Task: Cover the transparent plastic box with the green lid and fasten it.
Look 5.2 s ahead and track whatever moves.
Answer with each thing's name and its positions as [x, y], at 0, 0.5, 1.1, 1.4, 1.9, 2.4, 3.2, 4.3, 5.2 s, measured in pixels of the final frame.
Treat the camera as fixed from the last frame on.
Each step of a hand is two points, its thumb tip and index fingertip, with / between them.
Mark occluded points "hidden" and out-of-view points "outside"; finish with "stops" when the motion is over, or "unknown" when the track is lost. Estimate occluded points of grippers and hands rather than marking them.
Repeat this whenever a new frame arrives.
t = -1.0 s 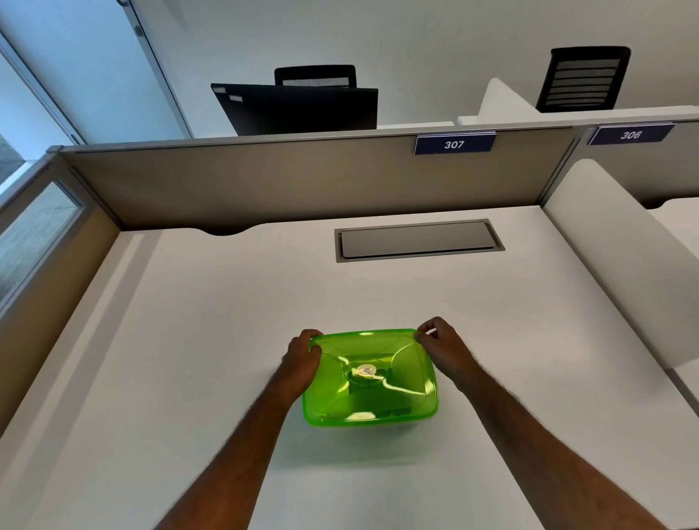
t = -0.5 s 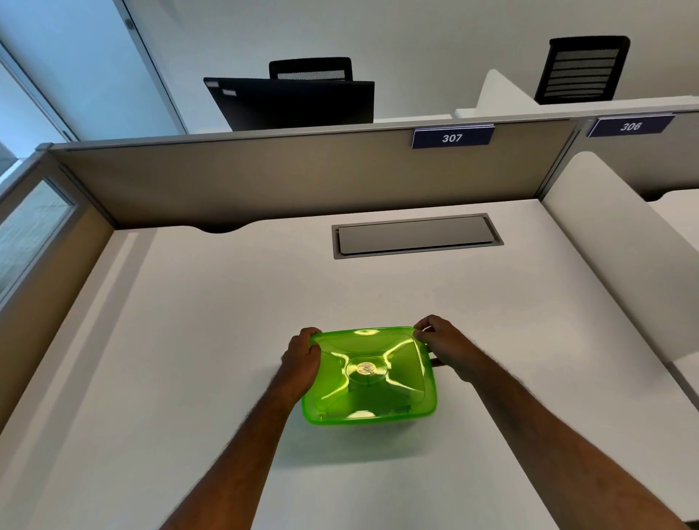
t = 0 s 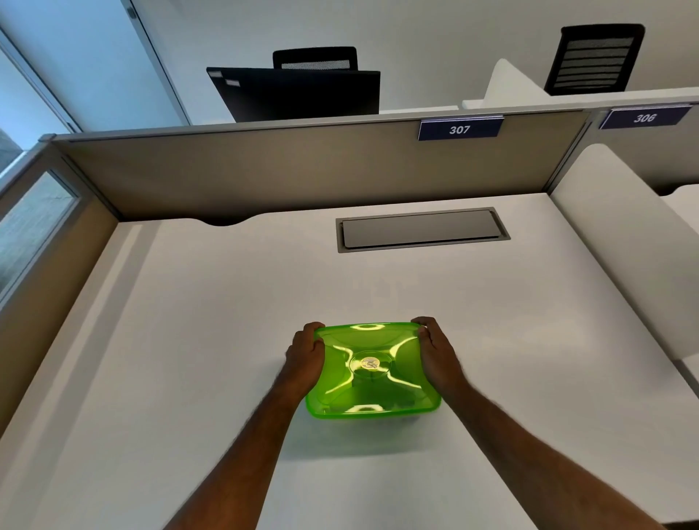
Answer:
left hand: [315, 342]/[323, 327] [317, 342]/[322, 328] [318, 385]/[308, 403] [324, 397]/[313, 432] [325, 403]/[318, 430] [321, 403]/[321, 432] [319, 404]/[318, 436] [312, 337]/[312, 342] [308, 375]/[305, 372]
right hand: [423, 331]/[411, 326] [422, 330]/[413, 326] [412, 330]/[413, 324] [411, 331]/[413, 324] [411, 331]/[412, 325] [412, 331]/[412, 325] [427, 387]/[442, 410] [412, 320]/[419, 334] [427, 365]/[432, 370]

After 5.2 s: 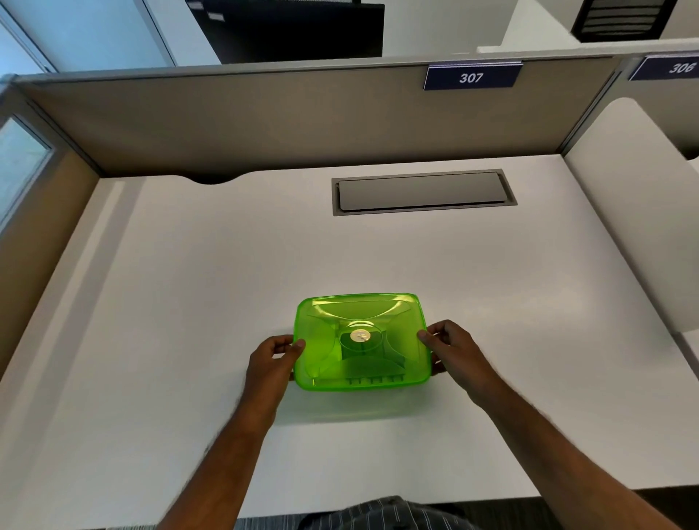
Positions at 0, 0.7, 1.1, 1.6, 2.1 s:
green plastic lid: [362, 341] [363, 294] [361, 247] [361, 219] [361, 216]
transparent plastic box: [362, 358] [363, 310] [361, 263] [361, 234] [360, 232]
left hand: [298, 341]/[295, 338] [303, 292]/[300, 291] [308, 248]/[303, 250] [313, 219]/[311, 222] [311, 216]/[309, 220]
right hand: [420, 335]/[425, 339] [418, 285]/[423, 290] [412, 238]/[417, 244] [408, 212]/[414, 220] [412, 208]/[413, 216]

